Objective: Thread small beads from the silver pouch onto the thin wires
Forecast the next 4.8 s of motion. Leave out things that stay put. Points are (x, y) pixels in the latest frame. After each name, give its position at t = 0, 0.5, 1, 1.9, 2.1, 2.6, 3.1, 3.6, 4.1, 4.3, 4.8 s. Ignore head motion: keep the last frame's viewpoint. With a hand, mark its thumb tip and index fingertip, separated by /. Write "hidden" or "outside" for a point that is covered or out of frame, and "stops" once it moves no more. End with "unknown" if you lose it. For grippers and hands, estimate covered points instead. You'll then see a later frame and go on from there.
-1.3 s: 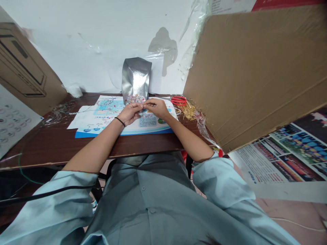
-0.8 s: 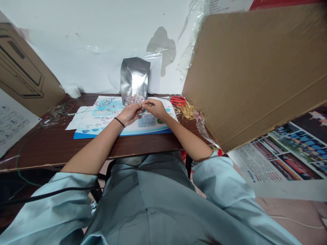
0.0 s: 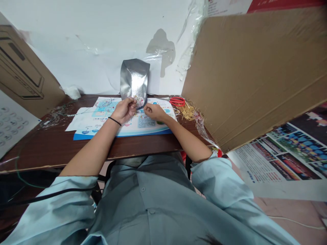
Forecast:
thin beading wire: (140, 105) (140, 105) (156, 91) (144, 100) (145, 100) (144, 101) stops
left hand: (138, 95)/(132, 100) (145, 106)/(139, 108) (141, 106)/(141, 103) (145, 103)/(141, 101) (143, 100)/(139, 101) (145, 99)/(142, 104) (145, 100)/(141, 103) (145, 102)/(141, 102) (145, 98)/(142, 103) stops
right hand: (146, 111)/(145, 112) (139, 108)/(141, 108) (157, 89)/(153, 91) (146, 101)/(144, 103) stops

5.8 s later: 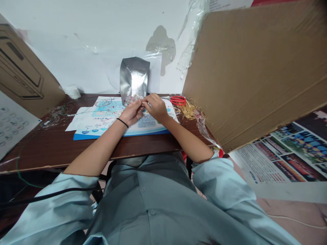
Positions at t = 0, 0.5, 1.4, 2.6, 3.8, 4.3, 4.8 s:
thin beading wire: (142, 101) (143, 101) (143, 101) (139, 103) (151, 97) (146, 101) (143, 104)
left hand: (143, 94)/(142, 101) (146, 97)/(141, 103) (147, 98)/(141, 102) (131, 99)/(128, 101) (139, 104)/(141, 103) (143, 106)/(139, 104) (144, 108)/(140, 105)
right hand: (143, 101)/(142, 106) (144, 100)/(142, 105) (144, 100)/(142, 105) (149, 107)/(146, 108) (148, 93)/(150, 97) (146, 102)/(145, 105) (145, 104)/(144, 107)

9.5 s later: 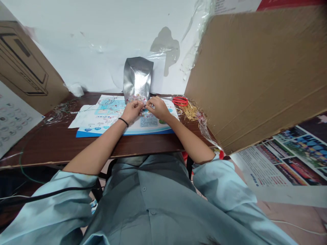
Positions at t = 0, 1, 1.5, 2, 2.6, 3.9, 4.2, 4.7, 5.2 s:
thin beading wire: (145, 105) (144, 103) (149, 101) (146, 103) (146, 104) (155, 103) stops
right hand: (146, 106)/(147, 109) (147, 105)/(147, 109) (150, 102)/(148, 105) (147, 104)/(149, 107) (149, 103)/(149, 107) (156, 102)/(156, 105) stops

